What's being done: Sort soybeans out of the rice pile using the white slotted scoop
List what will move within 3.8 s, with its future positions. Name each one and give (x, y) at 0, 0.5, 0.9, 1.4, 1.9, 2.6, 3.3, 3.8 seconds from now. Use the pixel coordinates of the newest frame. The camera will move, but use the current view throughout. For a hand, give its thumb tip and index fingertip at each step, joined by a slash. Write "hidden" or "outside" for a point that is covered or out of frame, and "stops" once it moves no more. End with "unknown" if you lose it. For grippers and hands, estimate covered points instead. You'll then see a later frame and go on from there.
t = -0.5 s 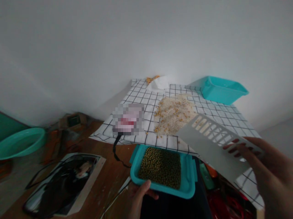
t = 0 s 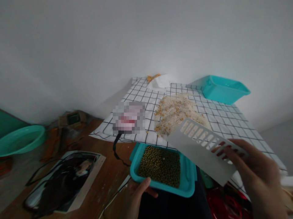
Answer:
white slotted plastic scoop: (206, 148) (189, 135) (189, 135) (190, 136) (190, 135) (190, 141) (178, 135) (190, 131)
right hand: (224, 150)/(221, 146) (204, 134)/(201, 133) (203, 135)/(200, 135) (203, 136)/(202, 135) (206, 134)/(204, 134) (204, 141)/(201, 139) (193, 134)/(189, 133) (207, 137)/(203, 132)

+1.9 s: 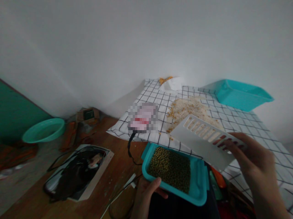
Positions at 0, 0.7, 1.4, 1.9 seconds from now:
white slotted plastic scoop: (206, 140) (205, 145) (194, 138) (206, 136)
left hand: (161, 176)/(161, 184) (163, 176)/(163, 181) (160, 173)/(161, 174) (164, 176)/(163, 177)
right hand: (224, 141)/(221, 140) (223, 147)/(218, 145) (211, 139)/(205, 138) (225, 144)/(220, 138)

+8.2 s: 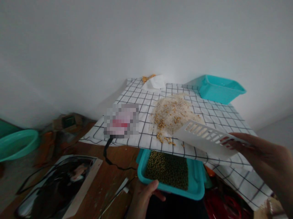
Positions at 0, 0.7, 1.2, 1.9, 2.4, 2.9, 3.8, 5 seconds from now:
white slotted plastic scoop: (211, 139) (198, 143) (208, 147) (202, 147) (197, 145) (186, 134) (192, 137) (208, 136)
left hand: (161, 179)/(157, 180) (163, 176)/(162, 182) (162, 177)/(161, 185) (159, 176)/(156, 182) (158, 176)/(155, 182) (158, 176)/(155, 182) (158, 177)/(157, 180) (158, 177)/(156, 177)
right hand: (232, 144)/(224, 139) (221, 149)/(213, 145) (238, 156)/(226, 150) (229, 153)/(218, 148) (221, 148)/(213, 144) (208, 134)/(202, 134) (213, 140)/(208, 137) (232, 141)/(227, 136)

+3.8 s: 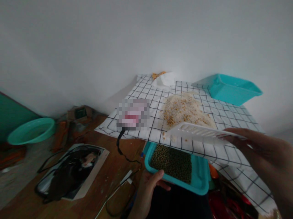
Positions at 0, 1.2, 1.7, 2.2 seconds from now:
white slotted plastic scoop: (203, 134) (219, 135) (212, 130) (189, 118)
left hand: (166, 169)/(165, 172) (167, 169)/(164, 169) (170, 169)/(167, 163) (166, 170)/(161, 175)
right hand: (227, 138)/(220, 136) (246, 141)/(240, 137) (237, 135)/(231, 132) (206, 117)/(200, 116)

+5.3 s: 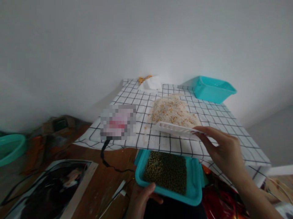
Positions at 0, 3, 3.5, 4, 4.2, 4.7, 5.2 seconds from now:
white slotted plastic scoop: (177, 130) (177, 94) (178, 99) (229, 123) (242, 144) (225, 153) (207, 141)
teal container of soybeans: hidden hidden hidden (187, 177) (193, 176) (178, 173) (175, 175)
right hand: (197, 133)/(192, 132) (188, 91)/(185, 90) (190, 94)/(187, 95) (255, 125)/(249, 124) (272, 149)/(263, 145) (260, 161)/(247, 157) (232, 148)/(224, 143)

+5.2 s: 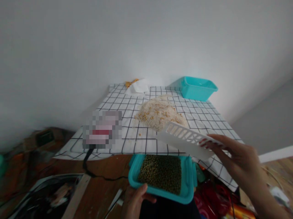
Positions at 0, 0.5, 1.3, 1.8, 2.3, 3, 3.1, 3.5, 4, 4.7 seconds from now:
white slotted plastic scoop: (189, 139) (162, 133) (201, 146) (224, 154) (199, 135) (197, 152) (200, 150) (184, 129) (196, 123) (192, 135)
teal container of soybeans: (162, 176) (145, 172) (188, 178) (189, 174) (166, 176) stops
left hand: (149, 182)/(147, 185) (133, 181)/(131, 185) (184, 179)/(181, 179) (183, 178)/(180, 177) (155, 183)/(152, 175) (155, 183)/(152, 180) (155, 183)/(152, 178) (154, 185)/(151, 181) (153, 184)/(149, 178) (153, 185)/(149, 177)
right hand: (209, 144)/(204, 140) (180, 131)/(174, 131) unknown

